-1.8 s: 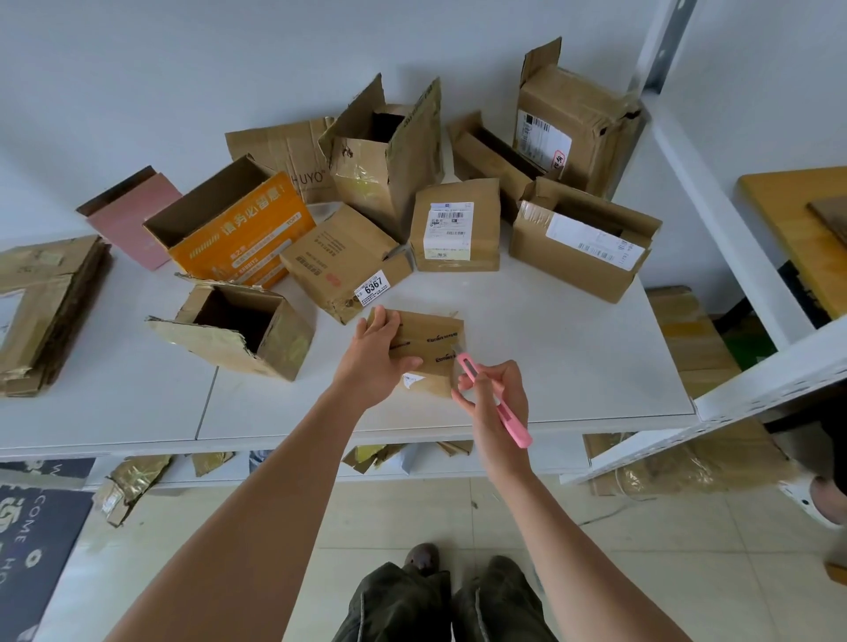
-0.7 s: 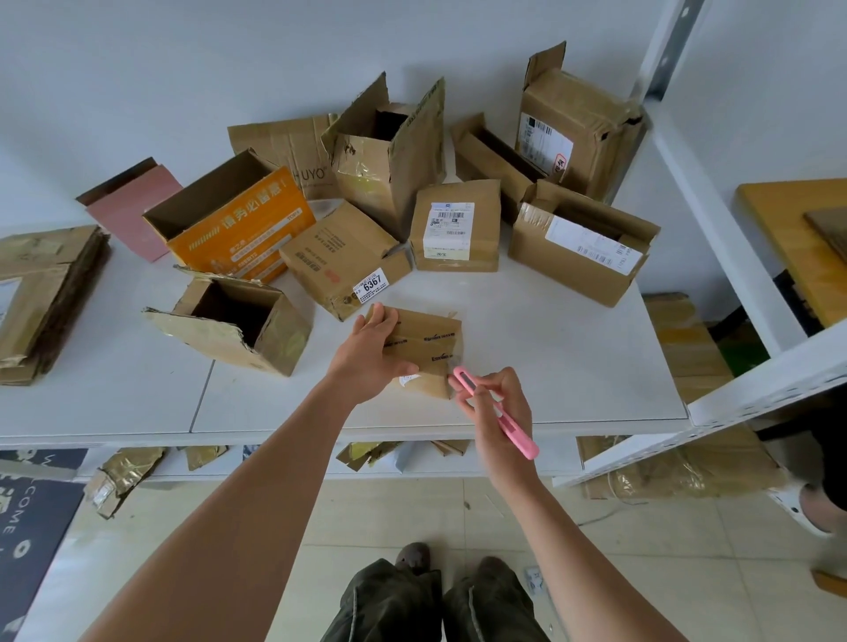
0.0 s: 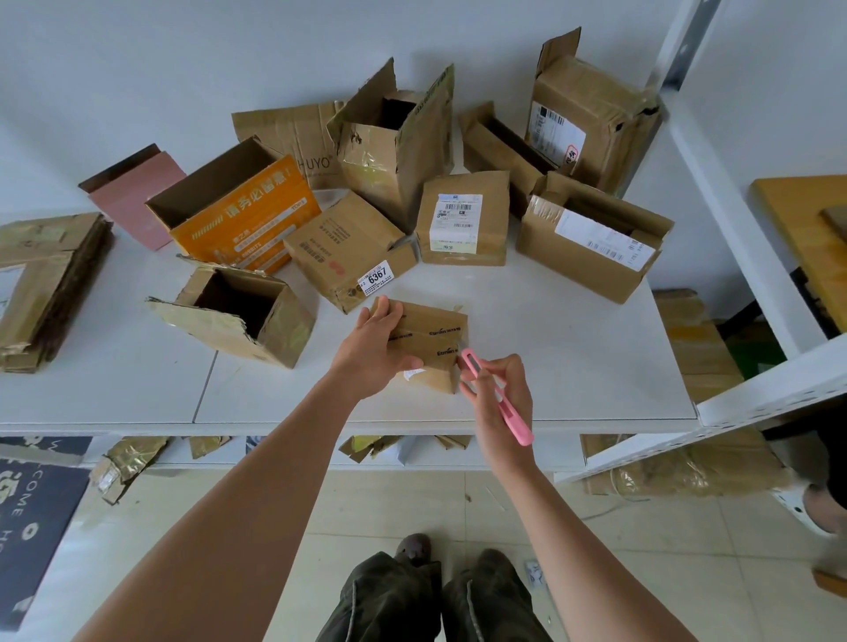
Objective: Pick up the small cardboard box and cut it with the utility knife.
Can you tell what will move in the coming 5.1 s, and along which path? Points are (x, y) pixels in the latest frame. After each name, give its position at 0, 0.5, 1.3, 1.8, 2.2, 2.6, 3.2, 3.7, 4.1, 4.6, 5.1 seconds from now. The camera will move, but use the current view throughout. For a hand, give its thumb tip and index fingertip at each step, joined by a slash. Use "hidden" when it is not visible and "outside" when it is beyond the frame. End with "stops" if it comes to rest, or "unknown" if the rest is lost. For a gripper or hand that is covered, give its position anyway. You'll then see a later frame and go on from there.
small cardboard box with black-lettered tape: (426, 344) (427, 346) (417, 350) (417, 350) (408, 349) (413, 350) (422, 347) (418, 354) (417, 354) (410, 347) (400, 322)
pink utility knife: (496, 396) (501, 421) (455, 379) (500, 357) (487, 337) stops
left hand: (416, 360)/(397, 298) (415, 361)/(397, 298) (397, 347)/(381, 332) (397, 348)/(385, 333) (398, 348)/(389, 332) (400, 347)/(387, 332) (397, 348)/(372, 315) (421, 349)/(376, 301) (401, 339)/(378, 306) (373, 339)/(379, 346) (383, 297)/(329, 274)
right hand: (480, 369)/(483, 374) (476, 387)/(483, 395) (461, 350)/(467, 353) (523, 365)/(511, 333) (392, 339)/(425, 307) (409, 338)/(430, 304) (463, 328)/(461, 327) (430, 354)/(448, 331) (429, 353)/(446, 330) (423, 336)/(444, 277) (451, 301)/(450, 335)

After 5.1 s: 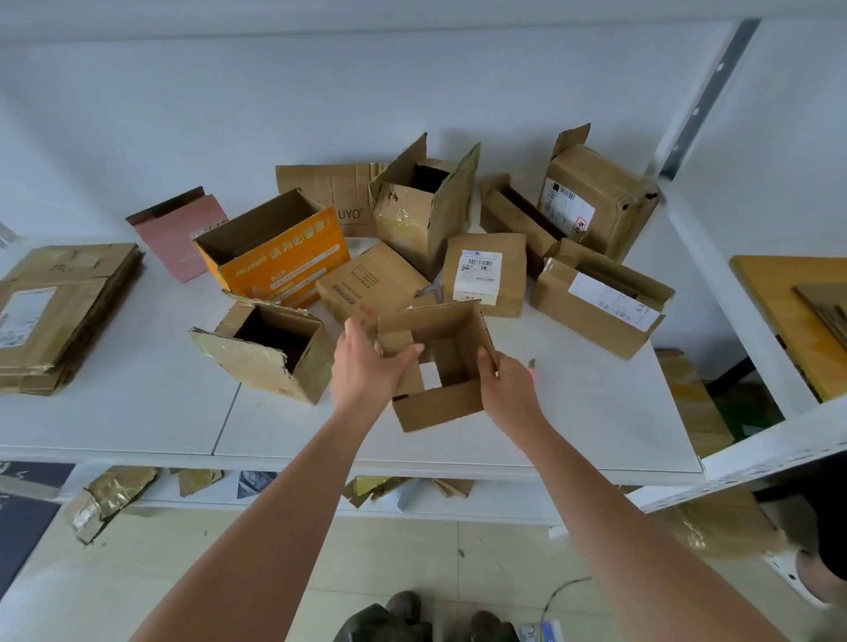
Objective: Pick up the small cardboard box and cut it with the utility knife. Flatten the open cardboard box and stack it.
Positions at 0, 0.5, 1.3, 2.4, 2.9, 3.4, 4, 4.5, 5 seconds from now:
small cardboard box with black-lettered tape: (434, 365) (430, 396) (420, 420) (426, 346) (430, 369) (447, 358) (436, 395) (422, 402) (411, 399)
left hand: (421, 341)/(369, 317) (374, 414)/(395, 360) (397, 410)/(384, 388) (384, 385)/(367, 375) (393, 353)/(390, 342) (391, 378)/(410, 333) (386, 420)/(403, 412) (381, 429)/(373, 408) (373, 400)/(377, 401)
right hand: (482, 348)/(481, 380) (481, 406)/(467, 368) (458, 425)/(457, 397) (474, 352)/(479, 345) (467, 374)/(481, 344) (477, 352)/(496, 336) (502, 413)/(498, 381) (427, 449)/(437, 394) (450, 434)/(438, 388)

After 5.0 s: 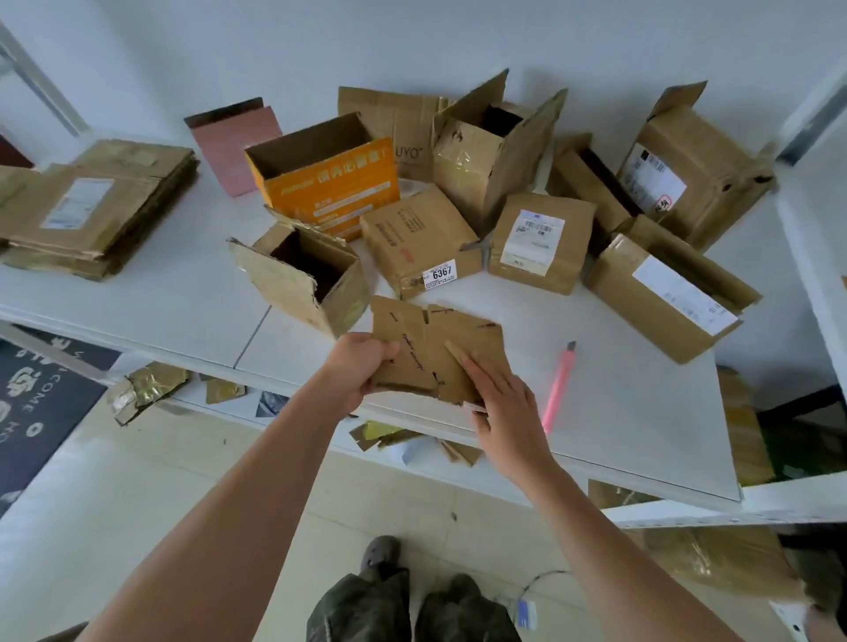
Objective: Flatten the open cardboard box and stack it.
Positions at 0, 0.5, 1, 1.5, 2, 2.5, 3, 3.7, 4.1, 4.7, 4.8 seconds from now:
small cardboard box with black-lettered tape: (434, 352) (396, 256) (164, 284) (90, 216) (0, 200) (78, 219) (43, 214) (59, 206) (59, 206) hidden hidden
cardboard box with yellowish tape and white label: (303, 274) (303, 274) (303, 274) (303, 274) (303, 274) (303, 274) (303, 274) (303, 274) (312, 277) (389, 308) (411, 332)
left hand: (395, 348)/(398, 349) (270, 237)/(318, 261) (27, 295)/(30, 283) outside outside outside outside (205, 257)/(218, 218) (256, 296)/(274, 264) (343, 258)/(381, 233) (397, 277)/(416, 261)
right hand: (468, 398)/(465, 348) (422, 294)/(427, 280) (106, 295)/(113, 292) (38, 220)/(24, 186) outside outside/(23, 218) outside (273, 295)/(313, 248) (308, 327)/(356, 301) (427, 296)/(445, 313) (419, 317)/(454, 332)

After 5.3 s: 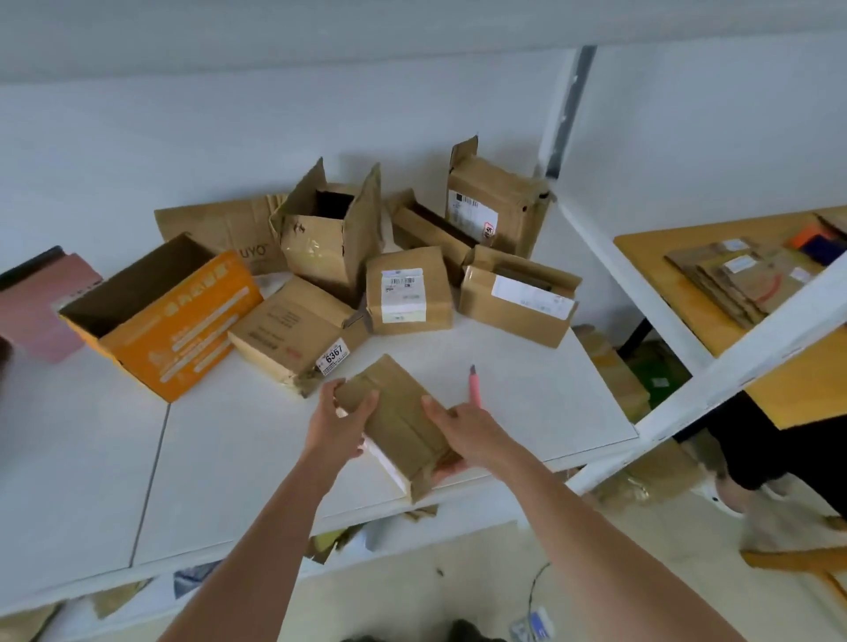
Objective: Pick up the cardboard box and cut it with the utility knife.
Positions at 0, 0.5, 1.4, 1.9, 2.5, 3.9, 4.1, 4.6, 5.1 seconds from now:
pink utility knife: (474, 389) (477, 431) (419, 378) (422, 389) (527, 455) (510, 423) (510, 432) (514, 458) (530, 460)
cardboard box with yellowish tape and white label: (397, 426) (399, 427) (403, 428) (403, 427) (404, 424) (412, 398) (412, 398) (410, 398) (409, 406)
left hand: (375, 391)/(352, 383) (370, 396)/(356, 396) (366, 403)/(359, 382) (361, 400)/(359, 390) (360, 399)/(355, 396) (416, 405)/(378, 352) (415, 405)/(377, 352) (415, 404)/(377, 352) (420, 386)/(364, 360)
right hand: (426, 393)/(435, 433) (490, 403)/(482, 399) (381, 375)/(382, 374) (382, 394)/(389, 396) (473, 445)/(479, 457) (487, 393)/(492, 406) (486, 401)/(491, 415) (488, 420)/(494, 430) (513, 422)/(514, 430)

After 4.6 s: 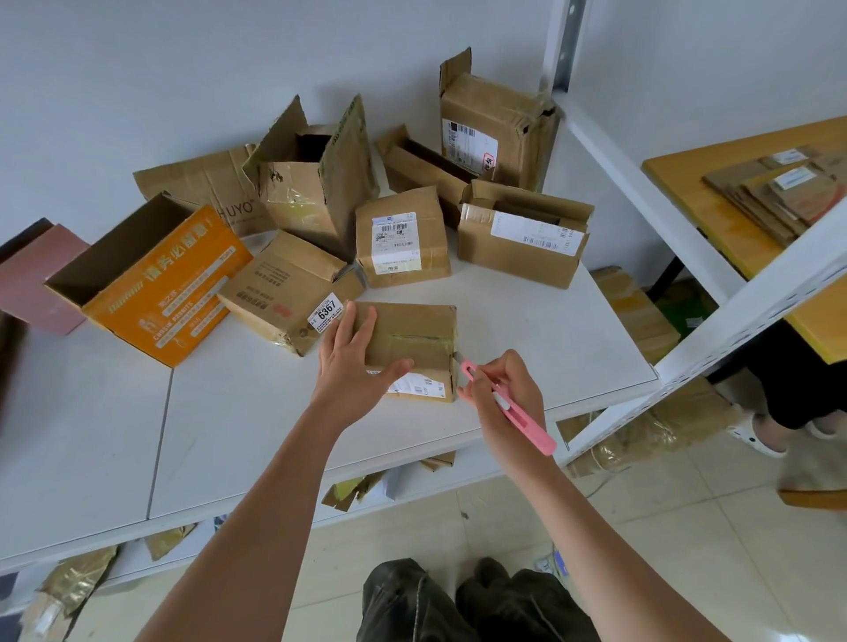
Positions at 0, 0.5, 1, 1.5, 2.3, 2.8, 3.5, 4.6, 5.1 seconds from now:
pink utility knife: (508, 406) (527, 409) (488, 370) (485, 381) (490, 401) (517, 379) (511, 413) stops
cardboard box with yellowish tape and white label: (405, 349) (403, 358) (381, 364) (388, 364) (389, 365) (389, 365) (372, 369) (380, 370) (390, 359)
left hand: (407, 356)/(365, 303) (410, 336)/(353, 313) (380, 351)/(341, 359) (401, 372)/(370, 316) (403, 378)/(370, 316) (389, 358)/(368, 316) (364, 363)/(335, 346) (357, 373)/(333, 336) (356, 348)/(336, 339)
right hand: (479, 368)/(485, 378) (507, 369)/(508, 377) (468, 336)/(467, 343) (460, 345)/(464, 357) (457, 366)/(465, 378) (496, 350)/(493, 348) (374, 347)/(376, 310) (414, 345)/(414, 345) (419, 331)/(410, 311)

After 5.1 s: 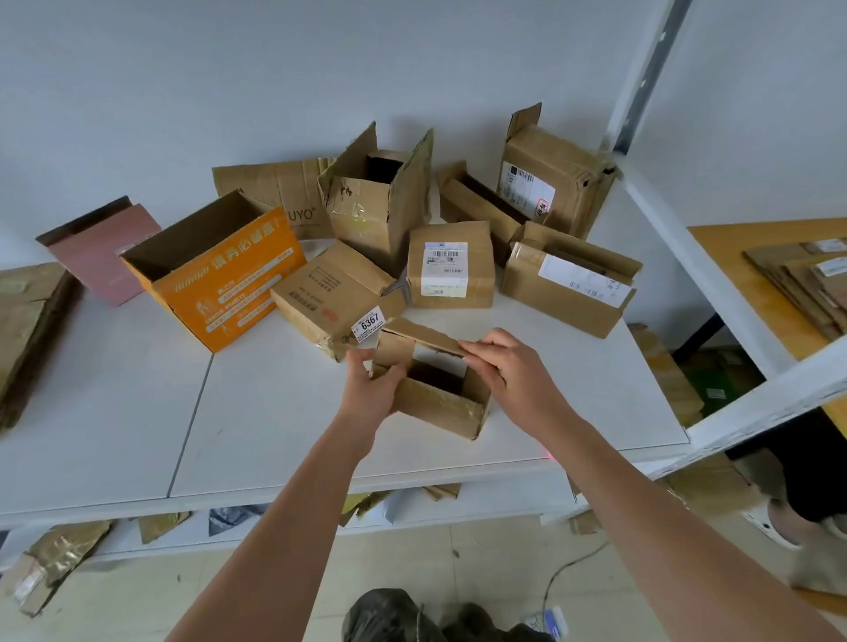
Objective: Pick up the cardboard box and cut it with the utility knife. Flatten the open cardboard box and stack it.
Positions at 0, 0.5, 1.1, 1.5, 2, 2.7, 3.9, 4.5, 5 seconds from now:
cardboard box with yellowish tape and white label: (431, 379) (429, 395) (444, 383) (457, 372) (430, 353) (404, 404) (99, 477) outside outside
left hand: (400, 362)/(381, 350) (404, 423)/(378, 360) (417, 374)/(383, 328) (390, 357)/(407, 367) (354, 355)/(363, 336) (358, 407)/(358, 399) outside outside outside
right hand: (466, 356)/(458, 335) (463, 356)/(453, 334) (474, 360)/(494, 325) (472, 373)/(522, 322) (487, 372)/(510, 304) (463, 399)/(462, 367) (97, 400)/(142, 325) outside outside

